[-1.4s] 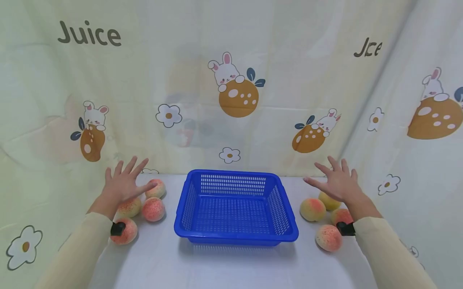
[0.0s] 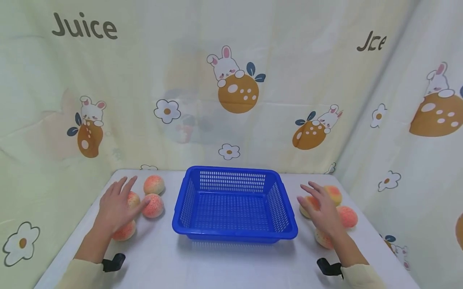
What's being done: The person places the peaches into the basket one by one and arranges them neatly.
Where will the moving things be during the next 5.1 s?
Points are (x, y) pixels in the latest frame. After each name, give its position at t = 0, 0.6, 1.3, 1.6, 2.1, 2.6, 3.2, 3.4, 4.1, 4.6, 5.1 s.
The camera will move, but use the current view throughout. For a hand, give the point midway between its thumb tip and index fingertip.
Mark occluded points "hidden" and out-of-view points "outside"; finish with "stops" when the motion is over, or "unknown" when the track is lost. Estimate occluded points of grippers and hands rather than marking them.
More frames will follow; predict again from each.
left hand: (153, 187) (151, 200) (141, 210) (139, 211) (136, 215) (134, 219) (134, 220) (134, 220) (134, 220) (135, 218) (140, 215)
right hand: (305, 190) (301, 200) (296, 207) (296, 208) (294, 211) stops

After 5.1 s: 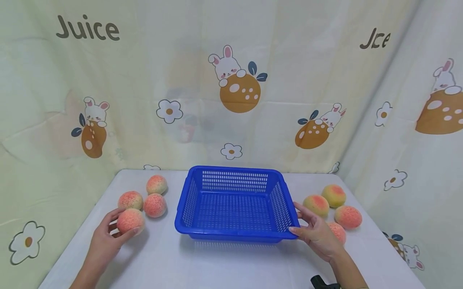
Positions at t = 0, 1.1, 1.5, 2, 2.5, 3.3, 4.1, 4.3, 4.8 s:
pink and cream peach: (130, 222) (145, 210) (154, 206) (167, 199) (181, 196) (199, 186) (216, 176) (220, 176) (227, 172)
left hand: (143, 215) (158, 202) (166, 198) (178, 192) (192, 189) (209, 180) (225, 171) (229, 170) (236, 168)

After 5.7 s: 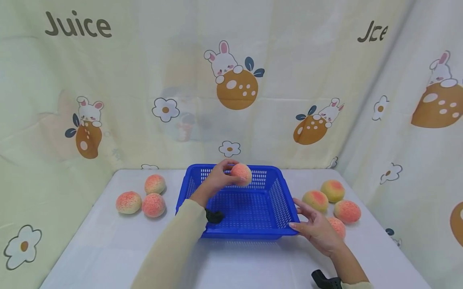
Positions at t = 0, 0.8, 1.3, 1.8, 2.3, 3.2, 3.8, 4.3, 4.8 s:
pink and cream peach: (241, 175) (251, 184) (256, 189) (261, 191) stops
left hand: (249, 171) (258, 179) (263, 183) (267, 185) (268, 185) (268, 186) (268, 186) (264, 180) (258, 178)

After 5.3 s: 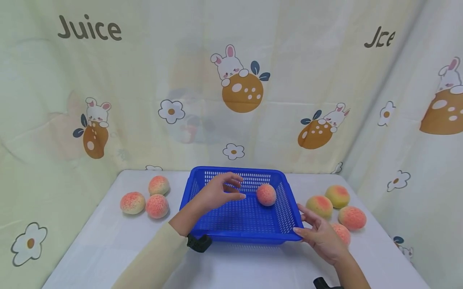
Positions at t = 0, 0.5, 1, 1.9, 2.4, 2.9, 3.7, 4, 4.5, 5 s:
pink speckled peach: (157, 206) (157, 206) (157, 206) (157, 206) (157, 206) (158, 206) (160, 206) (161, 205) (162, 200) (163, 195)
left hand: (252, 187) (226, 186) (191, 181) (164, 196) (165, 200) (168, 201) (170, 201) (171, 200) (172, 195) (175, 188)

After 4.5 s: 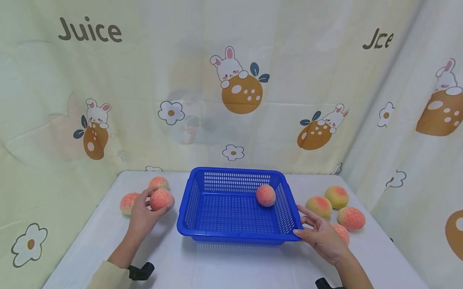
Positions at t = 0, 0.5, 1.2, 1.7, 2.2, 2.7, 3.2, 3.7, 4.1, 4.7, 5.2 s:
pink speckled peach: (162, 201) (164, 195) (173, 188) (181, 184) (194, 179) (209, 179) (220, 178) (231, 180) (234, 183) (234, 188) (233, 192)
left hand: (172, 195) (175, 189) (184, 181) (192, 177) (205, 175) (220, 174) (231, 173) (240, 175) (243, 177) (242, 184) (242, 188)

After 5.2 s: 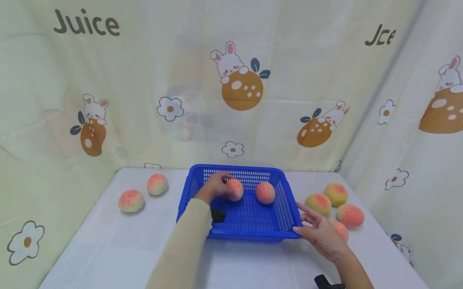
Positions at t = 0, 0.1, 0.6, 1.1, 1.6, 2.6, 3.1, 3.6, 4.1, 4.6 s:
left hand: (242, 185) (241, 186) (240, 186) (241, 186) (240, 186) (237, 184) (236, 179) (223, 180) (202, 183) (179, 188)

